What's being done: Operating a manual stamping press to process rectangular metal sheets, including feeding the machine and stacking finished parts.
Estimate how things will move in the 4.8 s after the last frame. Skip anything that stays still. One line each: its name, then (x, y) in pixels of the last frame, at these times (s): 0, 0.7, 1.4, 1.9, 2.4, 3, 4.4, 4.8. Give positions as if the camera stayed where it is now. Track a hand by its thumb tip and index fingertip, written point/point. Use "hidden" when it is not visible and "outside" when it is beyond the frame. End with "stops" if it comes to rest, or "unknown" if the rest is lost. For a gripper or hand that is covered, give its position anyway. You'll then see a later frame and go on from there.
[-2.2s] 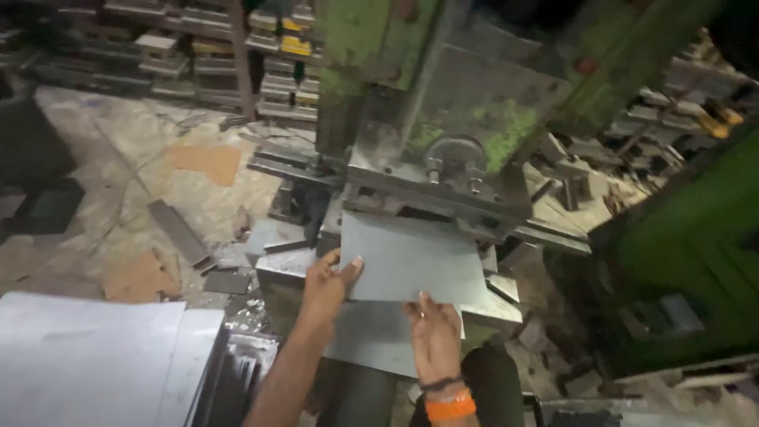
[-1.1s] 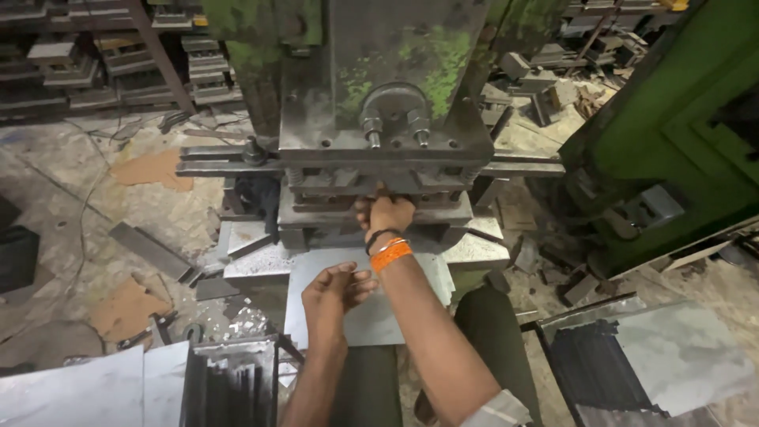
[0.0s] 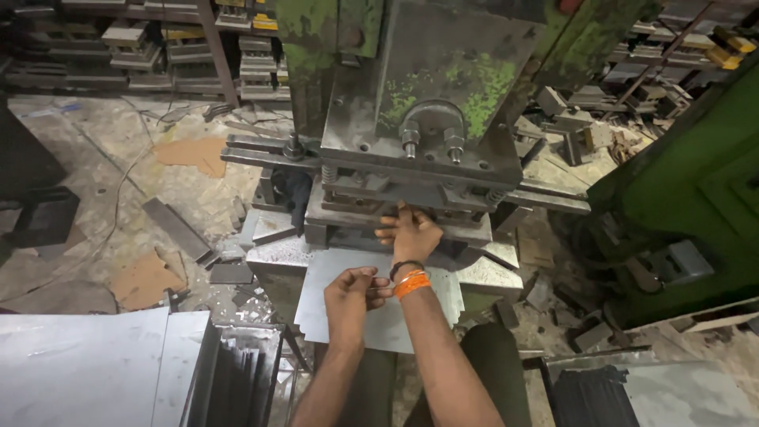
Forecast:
grey rectangular metal sheet: (406, 196) (396, 242) (376, 344) stops
grey rectangular metal sheet: (77, 371) (77, 371) (40, 422) (324, 323) (412, 250) (423, 202) (405, 210) (396, 250)
left hand: (364, 277)/(374, 272) (360, 279)/(370, 271) (135, 346)/(49, 339) (252, 323)/(200, 318) (355, 254)/(354, 249) (355, 269)/(360, 270) (362, 270)/(365, 269) (351, 267)/(358, 267)
right hand: (406, 205)/(397, 213) (413, 210)/(408, 212) (273, 354)/(266, 346) (419, 318)/(421, 305) (418, 289)/(421, 295) (417, 215)/(409, 211) (399, 218)/(400, 226) (408, 216)/(410, 219)

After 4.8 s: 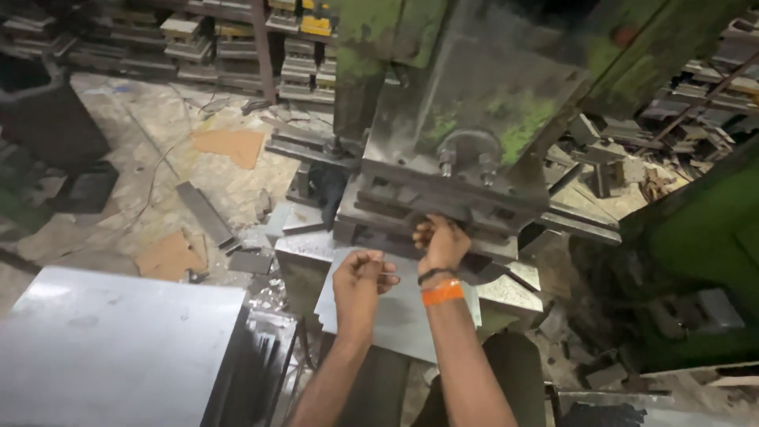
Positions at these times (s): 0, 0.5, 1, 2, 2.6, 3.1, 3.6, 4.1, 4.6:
grey rectangular metal sheet: (420, 247) (403, 299) (408, 312) (408, 312) (408, 312) (408, 312) (408, 312) (408, 312) hidden
grey rectangular metal sheet: (119, 346) (119, 346) (281, 312) (434, 223) (445, 202) (445, 206) (438, 207) (438, 227) (403, 314)
left hand: (376, 258)/(382, 258) (229, 248)/(211, 223) (275, 300)/(222, 269) (356, 238)/(368, 244) (387, 278)/(395, 274) (388, 279)/(396, 276) (390, 273)/(394, 275) (383, 266)/(387, 267) (141, 318)/(58, 308)
right hand: (433, 217)/(435, 221) (395, 331)/(390, 344) (340, 342)/(339, 339) (430, 224)/(425, 236) (445, 203)/(442, 216) (441, 216)/(430, 226) (434, 215)/(424, 227) (444, 236)/(441, 242) (336, 351)/(329, 356)

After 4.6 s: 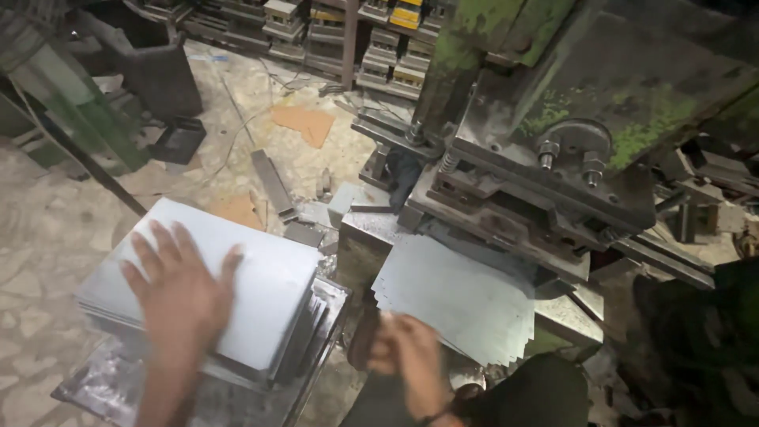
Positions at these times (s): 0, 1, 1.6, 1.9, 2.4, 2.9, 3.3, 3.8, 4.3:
grey rectangular metal sheet: (202, 282) (499, 238) (512, 211) (516, 208) (505, 229) (493, 253) (482, 273) (466, 308) (466, 308)
grey rectangular metal sheet: hidden (203, 278) (203, 278) (203, 278) (203, 278) (203, 278) (203, 278) (317, 284) (490, 249)
left hand: (231, 247)/(168, 225) (442, 212)/(448, 223) (447, 258)/(453, 259) (450, 261)/(456, 262) (444, 254)/(449, 256) (445, 252)/(452, 252) (355, 212)/(363, 208) (369, 266)/(325, 230) (436, 245)/(431, 233)
right hand: (386, 320)/(378, 324) (501, 254)/(504, 267) (514, 213)/(502, 221) (510, 218)/(503, 225) (500, 226)/(496, 228) (503, 220)/(501, 221) (476, 313)/(462, 331) (374, 325)/(373, 308) (532, 332)/(523, 302)

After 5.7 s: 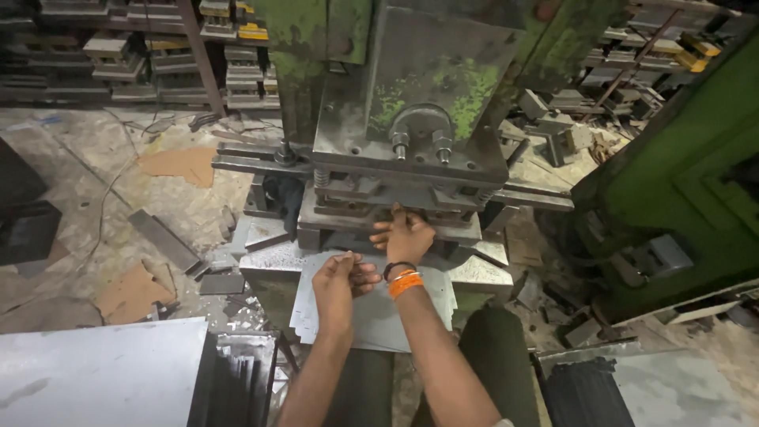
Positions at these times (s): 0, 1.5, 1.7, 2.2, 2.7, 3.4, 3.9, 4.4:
grey rectangular metal sheet: (397, 193) (370, 315) stops
grey rectangular metal sheet: (95, 377) (157, 376) (240, 342) (391, 243) (390, 243) (395, 197) (398, 195) (391, 198)
left hand: (350, 256)/(359, 261) (188, 339)/(99, 323) (221, 306)/(142, 293) (332, 254)/(329, 235) (320, 222)/(331, 233) (317, 253)/(345, 257) (340, 260)/(356, 265) (332, 264)/(349, 268)
right hand: (395, 207)/(390, 216) (262, 365)/(251, 370) (300, 352)/(302, 338) (413, 293)/(415, 290) (410, 272)/(412, 274) (390, 211)/(385, 208) (393, 208)/(391, 214) (387, 212)/(383, 222)

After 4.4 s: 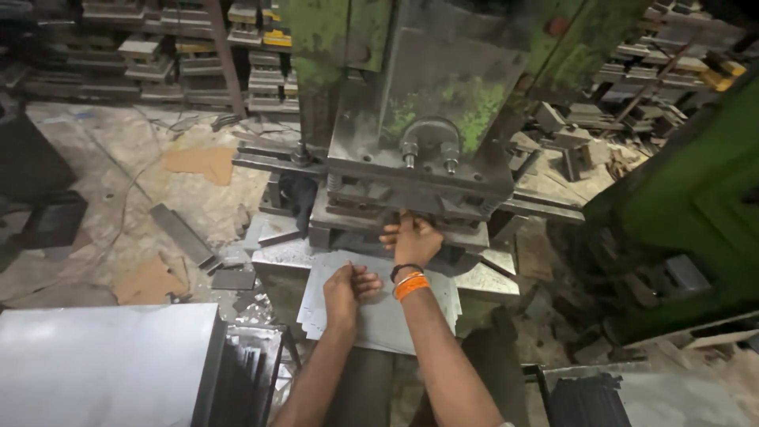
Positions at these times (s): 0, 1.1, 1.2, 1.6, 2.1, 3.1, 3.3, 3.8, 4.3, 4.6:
grey rectangular metal sheet: (409, 202) (391, 321) stops
grey rectangular metal sheet: (104, 365) (110, 396) (184, 373) (381, 280) (417, 246) (429, 204) (429, 203) (418, 209) (410, 232) (403, 251)
left hand: (347, 263)/(363, 269) (233, 304)/(166, 267) (268, 287)/(218, 248) (326, 290)/(310, 259) (362, 244)/(349, 221) (375, 264)/(381, 263) (374, 266)/(382, 264) (358, 253)/(364, 252) (356, 249)/(362, 249) (351, 252)/(356, 250)
right hand: (404, 215)/(399, 224) (289, 358)/(280, 353) (285, 359)/(275, 343) (478, 291)/(455, 286) (424, 274)/(430, 291) (422, 213)/(418, 223) (420, 215)/(416, 223) (414, 220)/(410, 225) (408, 221)/(408, 224) (431, 216)/(431, 217)

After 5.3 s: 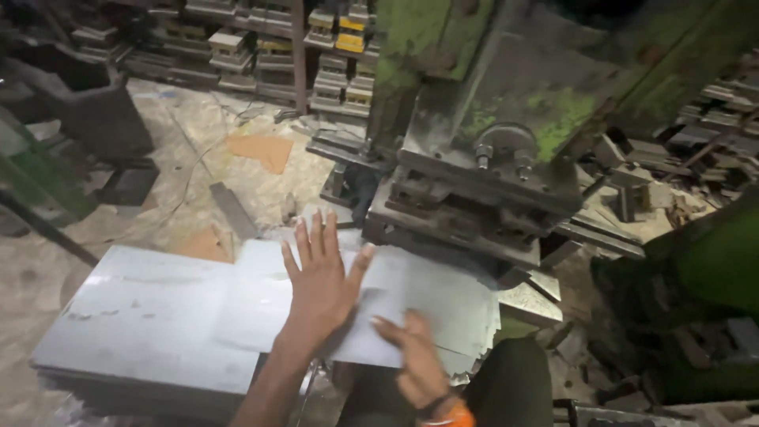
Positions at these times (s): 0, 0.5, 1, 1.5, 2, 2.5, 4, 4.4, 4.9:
grey rectangular metal sheet: (326, 302) (450, 251) (456, 234) (466, 211) (466, 210) hidden (464, 215) hidden hidden
left hand: (369, 253)/(328, 215) (404, 257)/(404, 253) (399, 229)/(400, 232) (413, 271)/(422, 269) (389, 275)/(399, 273) (416, 335)/(392, 295) (440, 378)/(441, 361) (436, 376)/(437, 361) (377, 324)/(369, 299)
right hand: (380, 328)/(402, 312) (503, 320)/(494, 286) (464, 256)/(462, 264) (473, 227)/(470, 225) (467, 220)/(463, 221) (462, 226)/(460, 223) (462, 226)/(452, 234) (459, 227)/(451, 231) (469, 224)/(464, 223)

